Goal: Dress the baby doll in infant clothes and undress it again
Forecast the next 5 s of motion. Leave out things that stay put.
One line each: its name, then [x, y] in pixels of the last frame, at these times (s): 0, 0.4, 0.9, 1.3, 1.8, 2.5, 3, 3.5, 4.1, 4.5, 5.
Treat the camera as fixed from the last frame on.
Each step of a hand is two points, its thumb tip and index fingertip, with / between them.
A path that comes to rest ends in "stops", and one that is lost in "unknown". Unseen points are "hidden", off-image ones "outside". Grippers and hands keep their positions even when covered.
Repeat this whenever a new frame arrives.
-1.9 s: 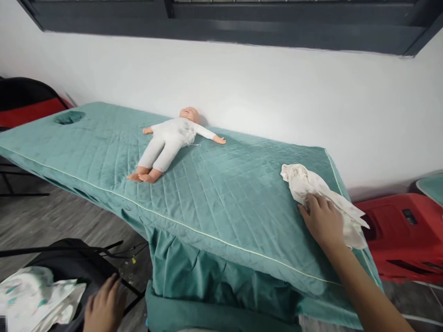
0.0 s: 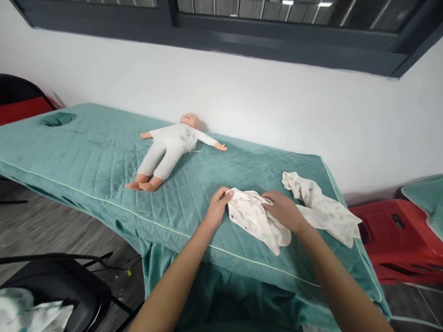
white long-sleeved baby shirt: [256, 217] [251, 208] [253, 216] [269, 214] [278, 186] [248, 188] [241, 188] [239, 187] [243, 172] stops
left hand: [234, 193]/[231, 200] [242, 200]/[245, 203] [261, 201]/[275, 200] [263, 189]/[265, 186] [226, 148]/[237, 137] [234, 183]/[239, 178] [230, 175]/[226, 167] [230, 174]/[227, 165] [230, 160]/[231, 150] [238, 167]/[237, 157] [237, 158]/[231, 154]
right hand: [265, 203]/[261, 199] [259, 158]/[257, 155] [270, 191]/[262, 184] [300, 187]/[286, 188] [341, 172]/[329, 171] [265, 180]/[260, 174] [246, 174]/[257, 171] [245, 174]/[255, 169] [260, 166]/[270, 155] [254, 168]/[262, 162] [256, 164]/[266, 154]

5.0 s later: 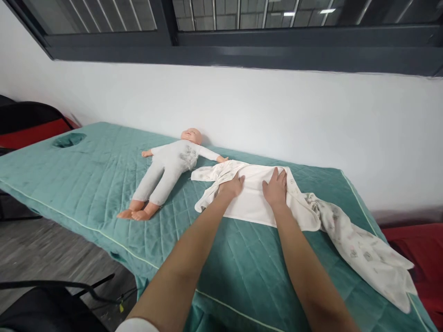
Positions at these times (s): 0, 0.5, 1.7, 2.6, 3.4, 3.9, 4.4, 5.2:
white long-sleeved baby shirt: [253, 193] [251, 194] [258, 194] [252, 194] [244, 196] [243, 197] [248, 192] [249, 192]
right hand: [265, 182]/[277, 170] [263, 181]/[270, 177] [305, 197]/[304, 203] [286, 201]/[281, 198] [258, 217]/[262, 204] [273, 217]/[263, 210] [326, 185]/[324, 182] [320, 191]/[319, 180]

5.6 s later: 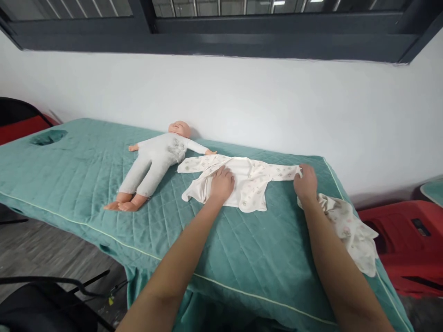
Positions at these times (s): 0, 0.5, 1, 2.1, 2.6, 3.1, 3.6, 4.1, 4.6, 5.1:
left hand: [233, 177]/[233, 176] [263, 195]/[265, 191] [265, 201]/[269, 204] [261, 200]/[259, 201] [257, 198]/[253, 201] [261, 197]/[264, 198] [187, 185]/[186, 181] [189, 187]/[188, 189] [194, 190]/[195, 185] [226, 200]/[229, 201]
right hand: [297, 175]/[296, 167] [260, 173]/[256, 169] [258, 186]/[257, 177] [265, 170]/[267, 173] [260, 161]/[261, 169] unknown

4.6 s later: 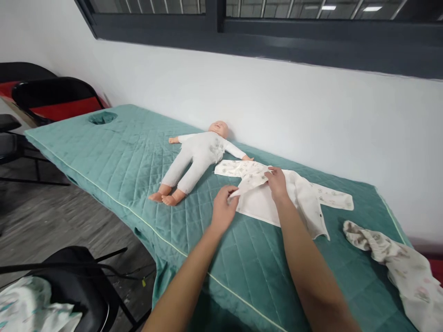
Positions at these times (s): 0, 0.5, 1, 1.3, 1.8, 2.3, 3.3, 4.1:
white long-sleeved baby shirt: [272, 195] [269, 195] [268, 194] [266, 194] [265, 194] [263, 192] [266, 191] [267, 191]
left hand: [237, 197]/[239, 193] [268, 215]/[270, 216] [225, 192]/[222, 184] [223, 176]/[220, 166] [219, 173]/[224, 166] [234, 178]/[236, 172] [230, 173]/[229, 169] [230, 174]/[230, 170]
right hand: [265, 173]/[267, 169] [274, 177]/[275, 173] [275, 168]/[272, 170] [265, 175]/[263, 172] [260, 177]/[260, 169] [259, 174]/[267, 166] [279, 185]/[290, 179] [295, 195]/[306, 185]

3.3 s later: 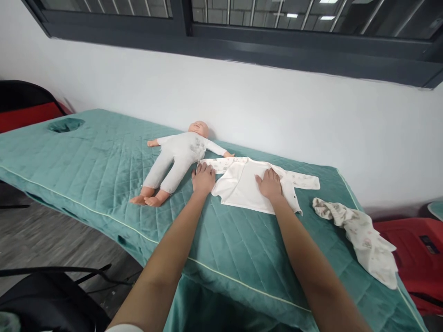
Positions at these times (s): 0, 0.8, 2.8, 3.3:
baby doll with white cloth body: [184, 148] [184, 148] [179, 146] [244, 150]
white long-sleeved baby shirt: [251, 184] [252, 184] [273, 196] [273, 196]
left hand: [213, 170]/[212, 166] [212, 171]/[213, 168] [166, 144]/[175, 151] [228, 152]/[230, 150]
right hand: [258, 176]/[268, 170] [272, 183]/[281, 173] unknown

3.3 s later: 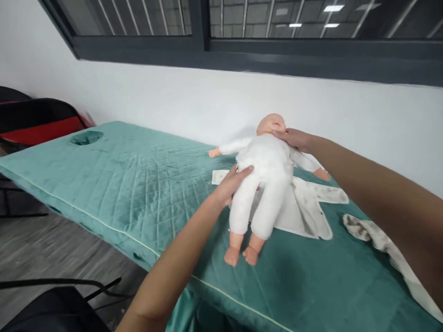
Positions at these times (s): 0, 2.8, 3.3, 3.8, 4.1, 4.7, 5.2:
baby doll with white cloth body: [265, 161] [281, 182] [281, 182] [281, 182] [282, 187] [287, 189] [297, 191]
white long-sleeved baby shirt: [294, 205] [273, 197] [270, 196] [245, 201] [253, 202] [256, 197] [257, 198]
left hand: [252, 166]/[251, 162] [265, 185]/[262, 183] [265, 184]/[263, 184] [251, 186]/[253, 181] [249, 180]/[250, 178] [241, 173]/[241, 175] [232, 172]/[233, 174]

